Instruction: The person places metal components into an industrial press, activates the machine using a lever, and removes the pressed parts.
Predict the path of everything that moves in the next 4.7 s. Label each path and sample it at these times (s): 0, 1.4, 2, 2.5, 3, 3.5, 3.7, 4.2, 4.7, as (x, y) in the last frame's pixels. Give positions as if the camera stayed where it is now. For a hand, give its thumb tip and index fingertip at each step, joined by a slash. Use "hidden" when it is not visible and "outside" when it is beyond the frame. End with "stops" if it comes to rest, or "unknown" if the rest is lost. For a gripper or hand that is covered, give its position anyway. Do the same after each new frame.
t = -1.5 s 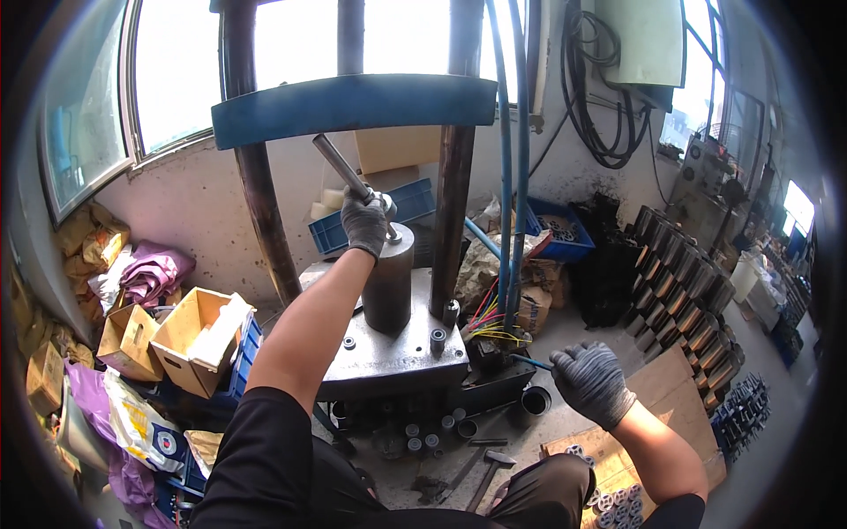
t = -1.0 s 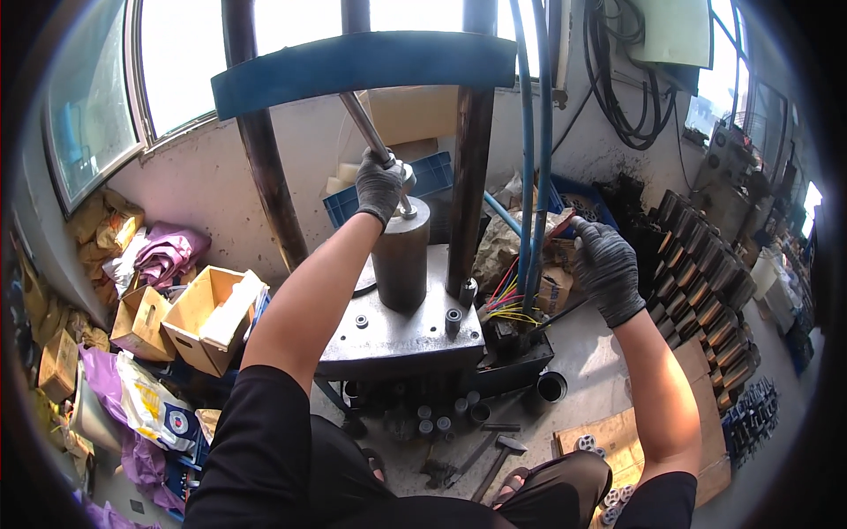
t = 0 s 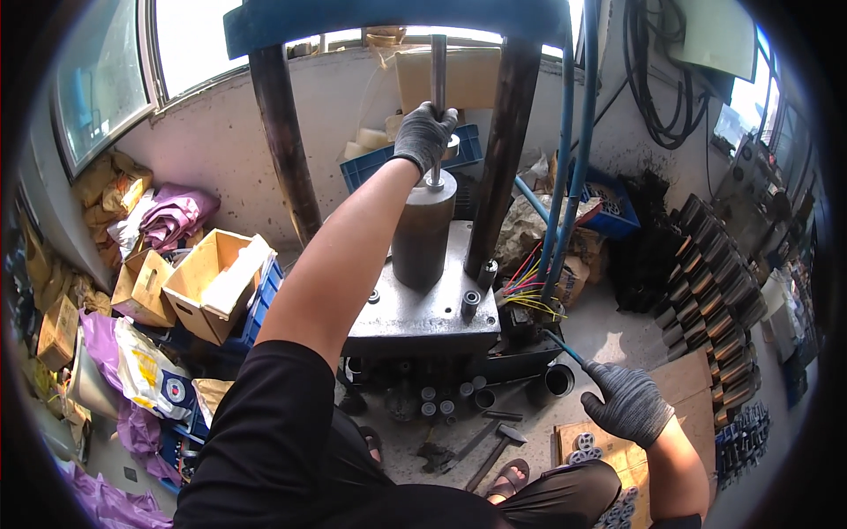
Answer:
blue press lever with ball knob: (572, 353) (575, 378) (576, 378) (577, 378) (576, 376) (596, 322) (602, 312) (601, 320) (578, 364)
steel pressing tube: (438, 79) (438, 79) (441, 80) (441, 80) (440, 80) (442, 81) (440, 79) (407, 225) (397, 298)
steel shaft with fitted gear and bearing: (441, 145) (441, 146) (444, 148) (444, 147) (442, 149) (443, 149) (444, 149) (451, 312) (436, 353)
left hand: (454, 111)/(440, 120) (454, 112)/(443, 121) (457, 114)/(444, 124) (457, 114)/(442, 124) (456, 115)/(443, 124) (456, 113)/(443, 123) (453, 114)/(442, 123) (423, 256)/(450, 269) (429, 318)/(439, 330)
right hand: (586, 400)/(589, 366) (577, 435)/(582, 435) (579, 434)/(584, 429) (579, 438)/(581, 429) (583, 431)/(582, 420) (630, 267)/(631, 257) (627, 245)/(628, 235) (632, 263)/(632, 252) (596, 389)/(595, 372)

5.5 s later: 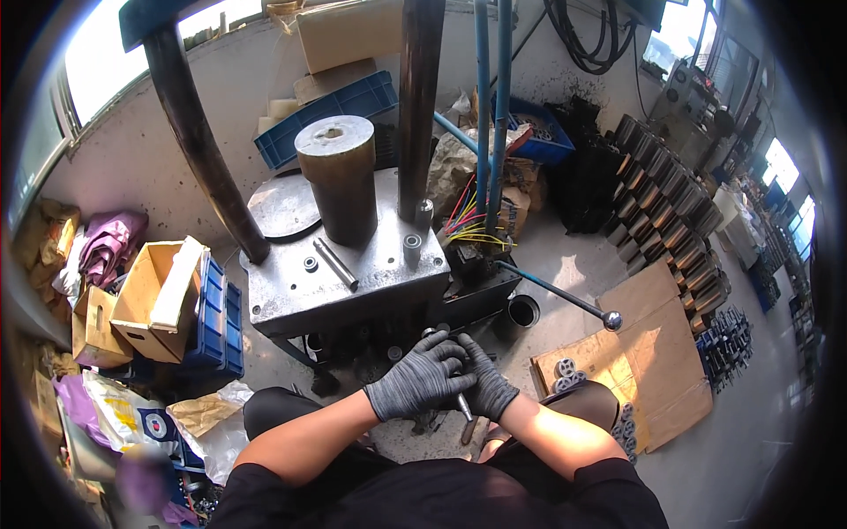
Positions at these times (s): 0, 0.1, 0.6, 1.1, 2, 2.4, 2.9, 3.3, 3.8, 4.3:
steel shaft with fitted gear and bearing: (450, 370) (450, 368) (470, 324) (436, 369) (414, 364) (417, 365) (426, 360) (451, 351) (669, 450) outside
left hand: (453, 386)/(474, 376) (451, 390)/(475, 377) (459, 407)/(485, 379) (432, 343)/(433, 324) (419, 362)/(418, 342) (418, 359)/(417, 343) (428, 360)/(428, 344) (439, 349)/(439, 335) (459, 353)/(461, 338) (440, 331)/(449, 337)
right hand: (462, 331)/(436, 341) (467, 331)/(444, 339) (491, 307)/(460, 310) (440, 353)/(424, 332) (432, 354)/(429, 336) (447, 365)/(435, 348) (437, 352)/(439, 342) (446, 356)/(460, 326) (667, 456)/(689, 417) outside/(682, 519)

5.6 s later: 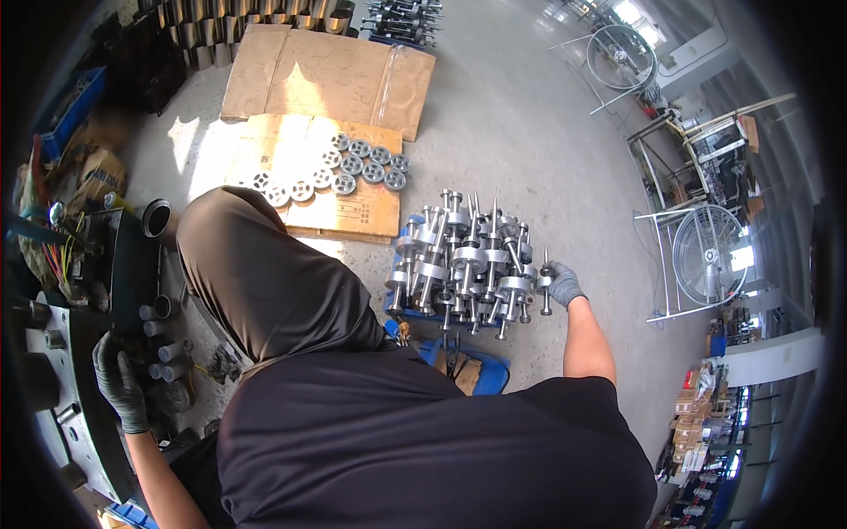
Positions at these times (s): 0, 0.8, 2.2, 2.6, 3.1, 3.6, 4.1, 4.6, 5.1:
steel shaft with fitted gear and bearing: (545, 278) (538, 279) (541, 286) (541, 288) (538, 294) hidden hidden hidden hidden
left hand: (118, 353)/(109, 334) (121, 349)/(114, 332) (125, 362)/(121, 344) stops
right hand: (543, 273)/(542, 266) (555, 269)/(544, 289) (550, 267)/(540, 291) (545, 273)/(545, 288) (548, 254)/(554, 268) (307, 87)/(311, 81) (131, 279)/(128, 296) (162, 267)/(157, 266) (186, 220)/(181, 245)

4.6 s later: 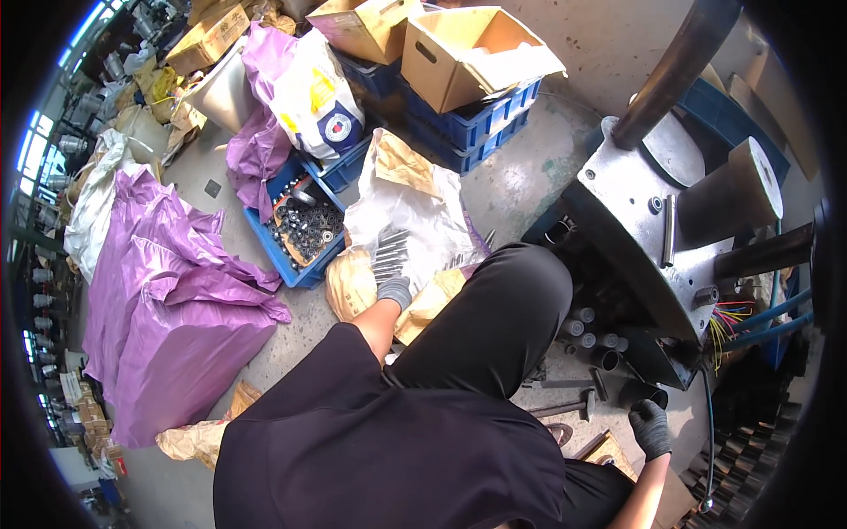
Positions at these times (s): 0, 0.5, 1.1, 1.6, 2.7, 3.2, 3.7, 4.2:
stepped steel shaft: hidden hidden hidden (679, 157) (680, 291) (674, 305) (672, 325) (681, 342)
small ball bearing: (713, 295) (713, 295) (713, 295) (713, 295) (713, 295) (707, 294) (721, 308) (693, 345)
left hand: (408, 292)/(406, 284) (412, 292)/(413, 290) (409, 250)/(414, 243) (663, 130)/(655, 115) (680, 309)/(678, 311) (668, 307)/(658, 329) (660, 336)/(654, 335) (658, 353)/(656, 347)
right hand: (631, 415)/(636, 408) (633, 429)/(624, 411) (637, 393)/(637, 381) (636, 339)/(637, 313) (711, 328)/(721, 318) (690, 305)/(706, 292) (714, 317)/(719, 305) (705, 344)/(707, 322)

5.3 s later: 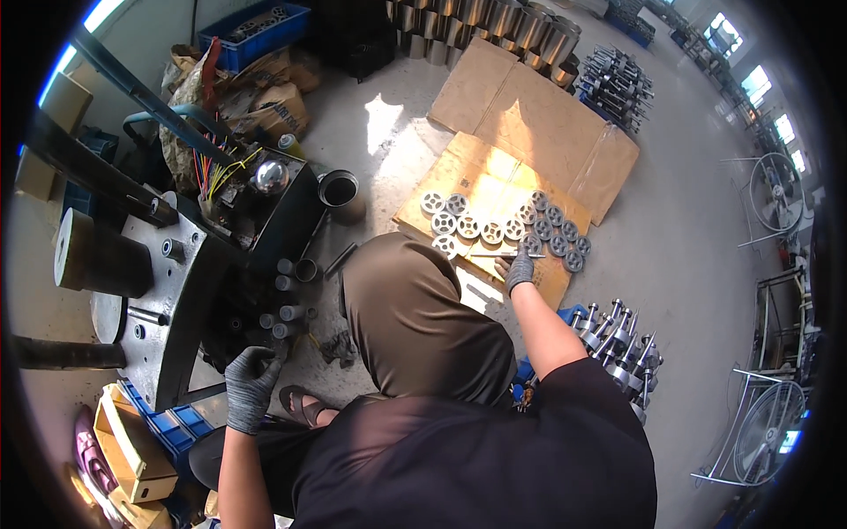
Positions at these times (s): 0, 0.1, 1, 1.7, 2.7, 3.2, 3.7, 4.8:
steel pressing tube: (146, 315) (146, 315) (146, 315) (146, 315) (146, 315) (146, 315) (149, 317) (23, 266)
stepped steel shaft: (507, 255) (495, 251) (457, 242) hidden hidden (245, 280) (212, 314) (52, 263)
small ball bearing: (512, 255) (501, 251) hidden hidden hidden (228, 286) (197, 319) hidden
steel gear wheel with holes: (445, 246) (445, 246) (445, 246) (443, 248) (355, 278) (269, 308) (232, 331) (56, 263)
left hand: (278, 363)/(272, 356) (290, 368)/(281, 360) (308, 370)/(302, 363) (310, 376)/(303, 370) (320, 362)/(310, 355) (265, 295)/(259, 277) (221, 301)/(229, 303) (53, 242)/(49, 240)
right hand: (520, 240)/(506, 249) (510, 238)/(496, 246) (438, 238)/(442, 231) (442, 242)/(450, 237) (426, 256)/(421, 249) (276, 271)/(265, 252) (330, 276)/(322, 262) (308, 277)/(305, 274)

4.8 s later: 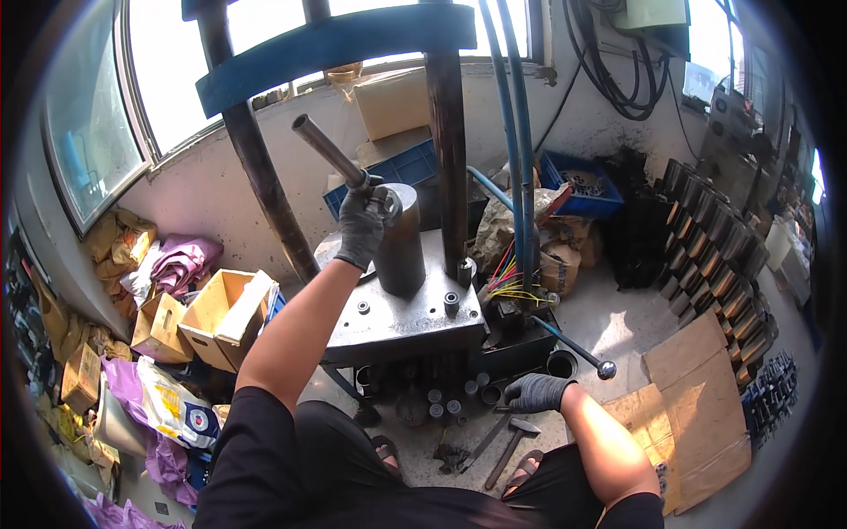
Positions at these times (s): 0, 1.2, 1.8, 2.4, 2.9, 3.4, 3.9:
blue press lever with ball knob: (569, 343) (559, 337) (556, 366) (553, 363) (550, 361) (551, 351) (546, 342)
steel pressing tube: (330, 151) (383, 125) (392, 120) stops
left hand: (388, 188)/(386, 183) (396, 162)/(385, 154) (397, 167)/(385, 151) (397, 165)/(388, 154) (396, 165)/(387, 153) (396, 165)/(389, 156) (399, 166)/(391, 159)
right hand: (514, 407)/(511, 402) (576, 382)/(575, 366) (549, 437)/(576, 435) (559, 419)/(574, 421) (555, 422)/(574, 424) (564, 406)/(572, 397) (574, 372)/(577, 360)

